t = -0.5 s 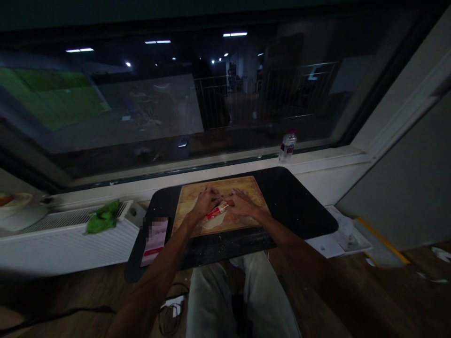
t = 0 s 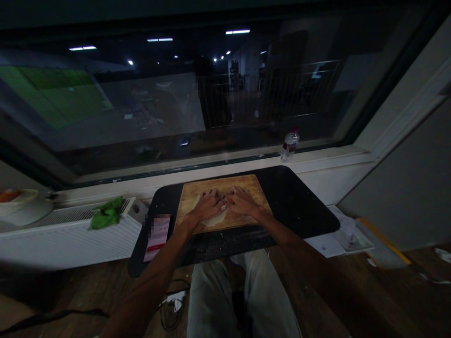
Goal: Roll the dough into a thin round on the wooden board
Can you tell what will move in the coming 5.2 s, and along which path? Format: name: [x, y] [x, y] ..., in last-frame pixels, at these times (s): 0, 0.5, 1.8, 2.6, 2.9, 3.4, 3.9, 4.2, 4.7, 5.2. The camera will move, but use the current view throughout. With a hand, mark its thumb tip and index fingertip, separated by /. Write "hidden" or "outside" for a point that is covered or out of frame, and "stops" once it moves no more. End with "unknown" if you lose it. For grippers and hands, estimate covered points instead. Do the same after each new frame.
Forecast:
thin rolling pin with red and white label: [219, 207] [218, 207] [220, 206] [218, 207] [216, 203] [213, 197] [216, 202] [218, 205] stops
left hand: [223, 200]/[223, 201] [208, 201]/[208, 197] [223, 209]/[223, 200] [214, 202]/[214, 201] [204, 194]/[204, 194] [198, 181]/[197, 185] [206, 196]/[209, 195] [216, 196]/[218, 196] [219, 196]/[221, 197] [219, 196]/[221, 197]
right hand: [227, 202]/[225, 198] [225, 201]/[226, 193] [226, 211]/[221, 195] [223, 209]/[222, 199] [222, 197]/[221, 189] [218, 183]/[219, 177] [222, 193]/[224, 182] [220, 204]/[225, 187] stops

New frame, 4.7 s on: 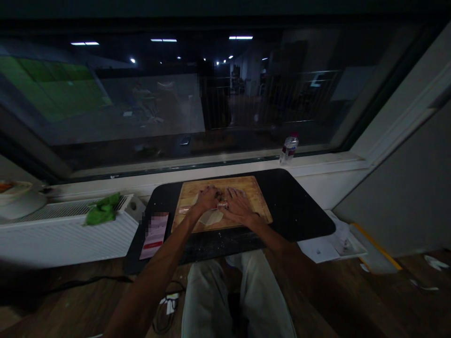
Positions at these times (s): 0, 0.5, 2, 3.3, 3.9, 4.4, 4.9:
thin rolling pin with red and white label: [218, 206] [217, 205] [214, 197] [212, 197] [213, 198] [213, 195] [213, 199]
left hand: [218, 196]/[220, 197] [218, 196]/[219, 197] [203, 188]/[201, 181] [201, 186]/[200, 179] [200, 195]/[200, 188] [200, 185]/[198, 177] [200, 193]/[199, 188]
right hand: [219, 205]/[224, 189] [218, 204]/[223, 189] [219, 186]/[219, 175] [220, 183]/[221, 173] [222, 189]/[222, 181] [218, 180]/[218, 172] [220, 188]/[221, 179]

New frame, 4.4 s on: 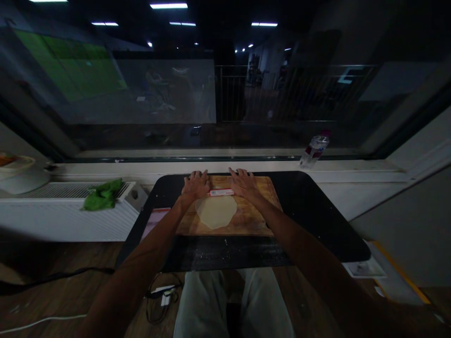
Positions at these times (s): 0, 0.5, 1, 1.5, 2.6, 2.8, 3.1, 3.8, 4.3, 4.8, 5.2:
thin rolling pin with red and white label: [221, 192] [221, 199] [221, 195] [221, 193] [222, 191] [222, 192] [221, 197] [221, 194] [220, 194] [220, 206] [220, 204]
left hand: [208, 181]/[206, 171] [207, 190]/[207, 183] [208, 185]/[206, 177] [209, 181]/[206, 170] [211, 178]/[209, 170] [211, 180]/[209, 173] [210, 187]/[208, 184] [211, 183]/[209, 178] [210, 183]/[208, 179] [210, 202]/[210, 191] [207, 203]/[210, 191]
right hand: [229, 177]/[229, 168] [230, 186]/[231, 176] [230, 182]/[231, 173] [229, 177]/[230, 169] [232, 177]/[234, 168] [232, 179]/[233, 170] [234, 187]/[235, 178] [232, 181]/[234, 171] [232, 181]/[233, 171] [233, 200]/[235, 189] [234, 199]/[234, 187]

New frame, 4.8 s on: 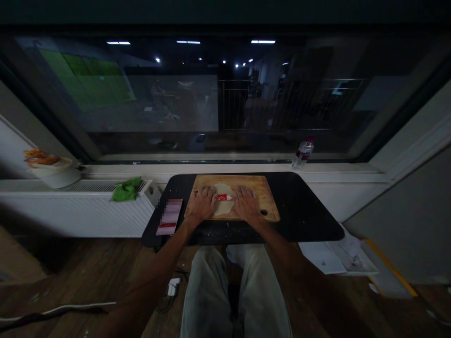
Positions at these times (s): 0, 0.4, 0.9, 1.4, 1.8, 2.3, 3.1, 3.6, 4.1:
thin rolling pin with red and white label: [224, 197] [223, 196] [223, 187] [224, 189] stops
left hand: [216, 195]/[215, 187] [212, 197]/[215, 188] [212, 180]/[211, 177] [211, 183]/[210, 175] [210, 186]/[210, 177] [210, 190]/[210, 180] [218, 187]/[222, 186] stops
right hand: [235, 194]/[236, 186] [235, 194]/[236, 184] [231, 176]/[231, 174] [233, 182]/[230, 172] [234, 185]/[232, 175] [235, 189]/[234, 180] [236, 187]/[232, 188] [232, 191]/[230, 191] [229, 191]/[229, 191]

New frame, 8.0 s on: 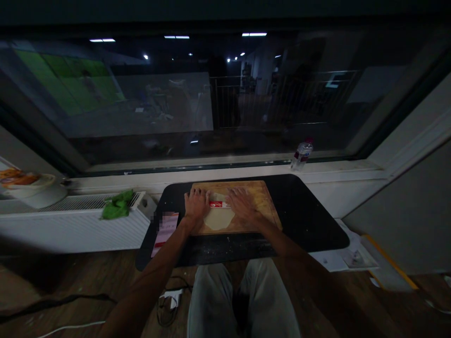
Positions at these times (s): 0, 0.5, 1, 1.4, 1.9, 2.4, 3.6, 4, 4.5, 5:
thin rolling pin with red and white label: [219, 204] [222, 196] [221, 195] [221, 198] [233, 205] [228, 203] [228, 201] [229, 207] [229, 200] [229, 199]
left hand: [209, 192]/[205, 194] [212, 182]/[211, 184] [213, 185]/[214, 182] [212, 191]/[215, 191] [229, 194]/[233, 194] [216, 189]/[215, 190] [213, 197]/[209, 190] [213, 197]/[210, 188] stops
right hand: [226, 195]/[226, 190] [228, 181]/[228, 180] [226, 187]/[225, 181] [224, 199]/[222, 194] [237, 209]/[232, 203] [235, 195]/[233, 186] [231, 188]/[232, 179] [240, 200]/[245, 191] [231, 187]/[233, 178] [232, 187]/[233, 178]

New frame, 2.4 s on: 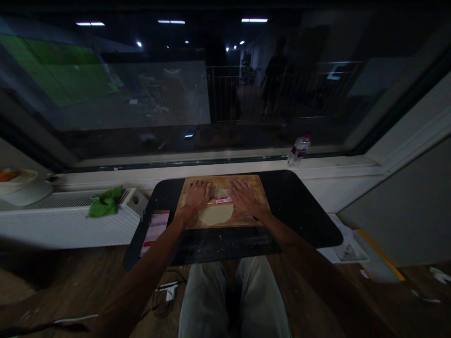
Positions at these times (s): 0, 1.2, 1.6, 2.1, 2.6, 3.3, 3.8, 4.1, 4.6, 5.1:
left hand: [210, 185]/[209, 186] [206, 194]/[203, 186] [207, 194]/[204, 184] [209, 190]/[204, 183] [209, 191]/[203, 183] [211, 197]/[207, 187] [211, 184]/[207, 179] [212, 186]/[205, 180] [209, 194]/[199, 185] [205, 197]/[196, 188]
right hand: [229, 191]/[228, 182] [225, 184]/[227, 175] [234, 197]/[240, 187] [226, 183]/[228, 174] [227, 183]/[228, 173] [235, 196]/[239, 186] [225, 179]/[227, 171] [222, 177]/[223, 170] [232, 190]/[231, 180] [234, 192]/[234, 180]

